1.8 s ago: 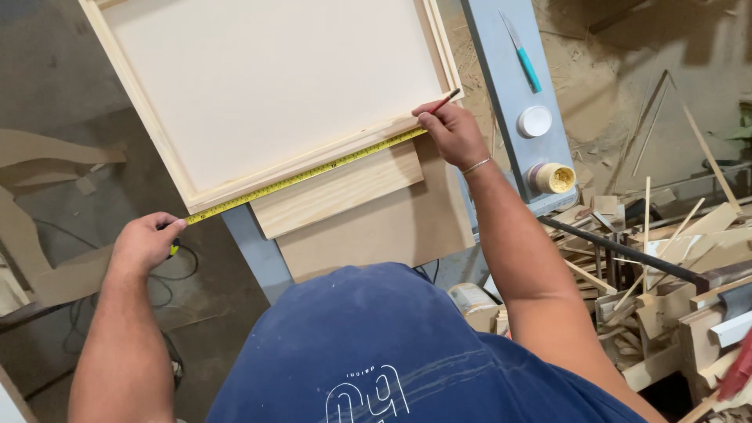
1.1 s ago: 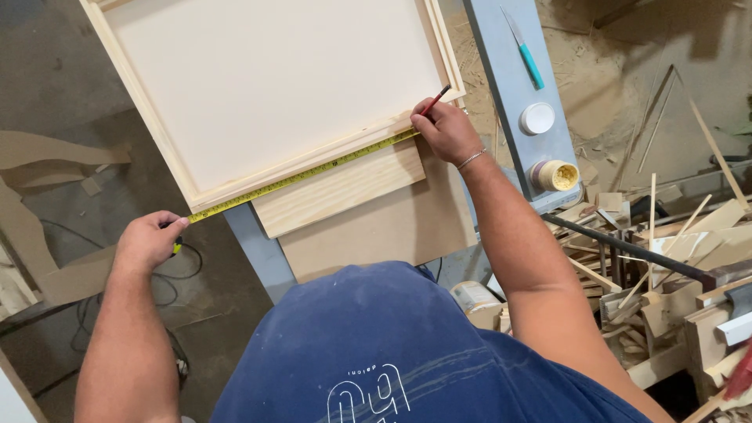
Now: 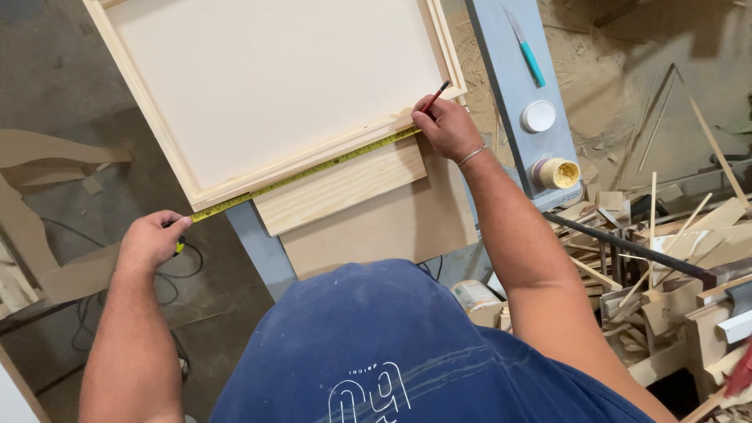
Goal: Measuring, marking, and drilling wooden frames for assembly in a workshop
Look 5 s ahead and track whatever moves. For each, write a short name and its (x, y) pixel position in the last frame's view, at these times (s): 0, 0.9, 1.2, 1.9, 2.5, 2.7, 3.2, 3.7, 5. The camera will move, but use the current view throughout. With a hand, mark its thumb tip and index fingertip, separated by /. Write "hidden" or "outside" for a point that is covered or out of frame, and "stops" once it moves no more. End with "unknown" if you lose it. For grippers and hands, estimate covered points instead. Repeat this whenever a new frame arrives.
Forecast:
yellow and black tape measure: (177, 246) (179, 247) (178, 246) (178, 264) (153, 252) (137, 251) (134, 256) (140, 253) (176, 234)
red pencil: (434, 98) (434, 97) (473, 88) (461, 153) (263, 220) (264, 205) stops
left hand: (187, 221)/(186, 230) (188, 222)/(187, 231) (185, 221)/(185, 230) (189, 246)/(194, 245) (161, 234)/(164, 234) (143, 233)/(149, 233) (138, 236)/(145, 236) (145, 233)/(151, 232) (177, 215)/(185, 216)
right hand: (417, 114)/(418, 121) (420, 113)/(420, 119) (450, 94)/(445, 95) (437, 141)/(438, 136) (243, 209)/(238, 192) (244, 194)/(243, 178) (245, 208)/(233, 195) (246, 208)/(233, 193) (251, 205)/(233, 191)

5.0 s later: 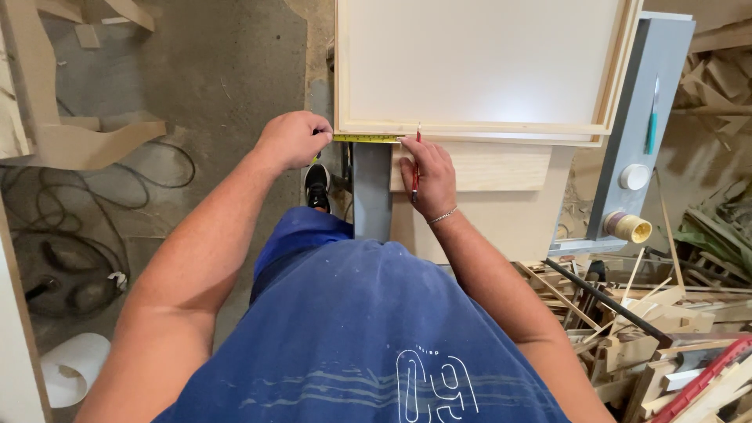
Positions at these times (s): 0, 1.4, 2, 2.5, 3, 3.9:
red pencil: (416, 167) (403, 168) (402, 166) (403, 166) (423, 163) (432, 155)
right hand: (403, 160)/(400, 141) (389, 164)/(387, 146) (390, 163)/(387, 145) (390, 162)/(387, 144) (413, 153)/(408, 135) (411, 145)/(408, 141)

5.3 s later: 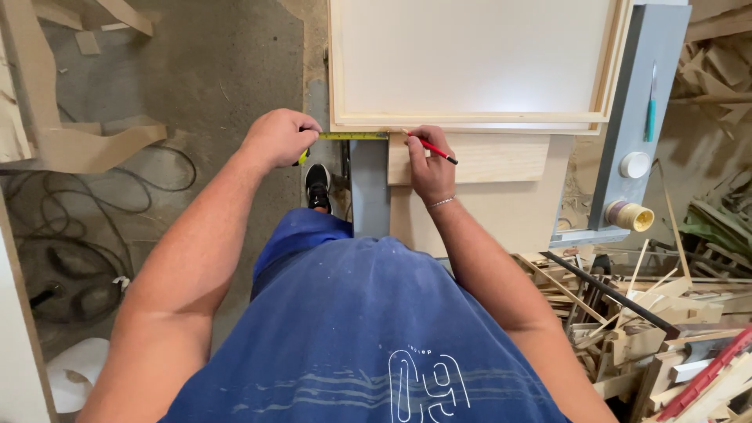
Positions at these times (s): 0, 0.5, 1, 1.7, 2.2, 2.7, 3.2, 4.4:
yellow and black tape measure: (301, 156) (261, 191) (261, 216) stops
red pencil: (432, 149) (417, 160) (419, 163) (418, 163) (414, 162) (415, 162) (417, 162) (399, 217)
left hand: (312, 138)/(317, 139) (281, 175)/(284, 173) (278, 200)/(281, 202) (276, 201)/(280, 202) (276, 203)/(279, 203) (273, 201)/(276, 202) (273, 200)/(276, 202) (268, 194)/(267, 199)
right hand: (412, 137)/(409, 133) (404, 142)/(401, 138) (405, 142)/(403, 140) (400, 143)/(399, 141) (398, 143)/(395, 141) (397, 142)/(395, 139) (399, 142)/(396, 140) (390, 223)/(396, 234)

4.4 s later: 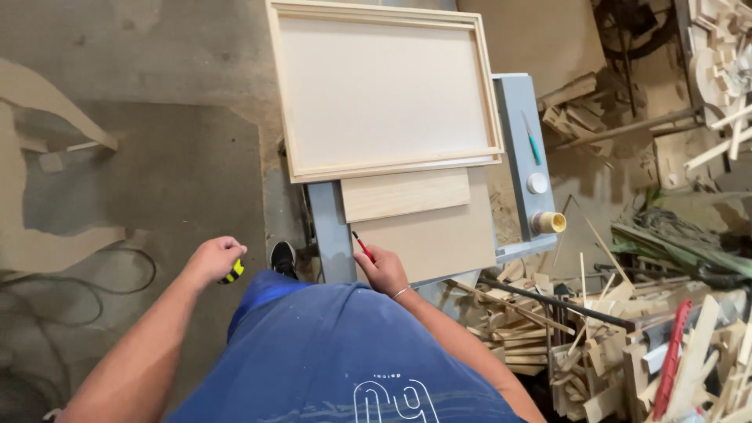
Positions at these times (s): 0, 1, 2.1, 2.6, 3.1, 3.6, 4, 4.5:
red pencil: (364, 248) (277, 343) outside hidden hidden hidden hidden hidden
thin rectangular wooden frame: (385, 90) (385, 90) (385, 90) (385, 90) (385, 90) (385, 90) (385, 90) (412, 87)
left hand: (243, 249)/(242, 256) (273, 336)/(271, 337) outside outside (217, 231)/(211, 231) (326, 190)/(321, 182) (399, 211)/(397, 188) (306, 177)/(293, 172)
right hand: (357, 254)/(364, 264) (296, 312)/(301, 306) (252, 302)/(259, 292) (361, 308)/(359, 312) (436, 294)/(434, 299) (465, 271)/(461, 270) (506, 184)/(516, 176) (502, 153)/(507, 145)

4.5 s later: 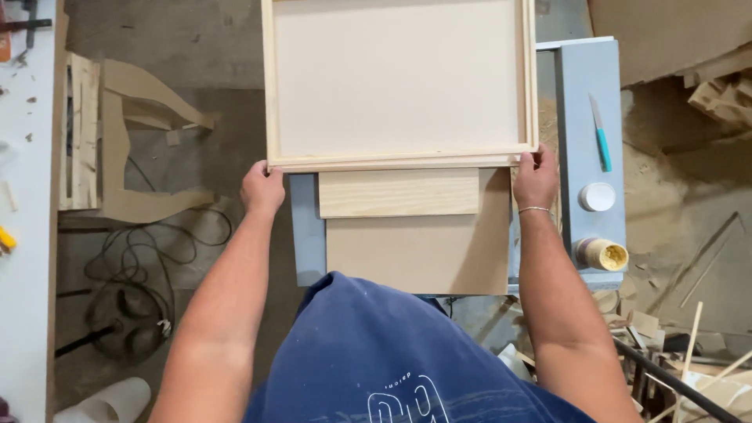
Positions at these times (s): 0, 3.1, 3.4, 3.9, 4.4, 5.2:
left hand: (281, 168)/(271, 162) outside outside outside outside outside
right hand: (525, 152)/(535, 142) (356, 242)/(385, 226) (350, 241)/(384, 225) (345, 241)/(378, 227) (330, 239)/(370, 225) (312, 254)/(345, 229)

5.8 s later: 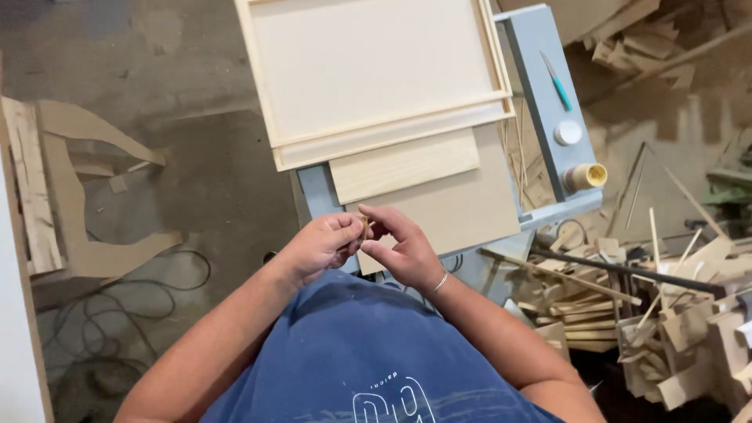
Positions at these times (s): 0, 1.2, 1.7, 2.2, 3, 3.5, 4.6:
small brass hinge: (363, 226) (414, 219) (432, 222) (434, 217) (435, 214) (433, 214) (336, 177)
left hand: (362, 219)/(363, 235) (418, 212)/(418, 222) (437, 216)/(433, 220) (428, 210)/(433, 208) (435, 218)/(433, 219) (432, 214)/(431, 217) (327, 172)/(325, 169)
right hand: (360, 244)/(361, 205) (421, 219)/(411, 208) (435, 221)/(431, 219) (438, 220)/(438, 219) (439, 218)/(436, 216) (435, 219)/(435, 218) (345, 180)/(343, 185)

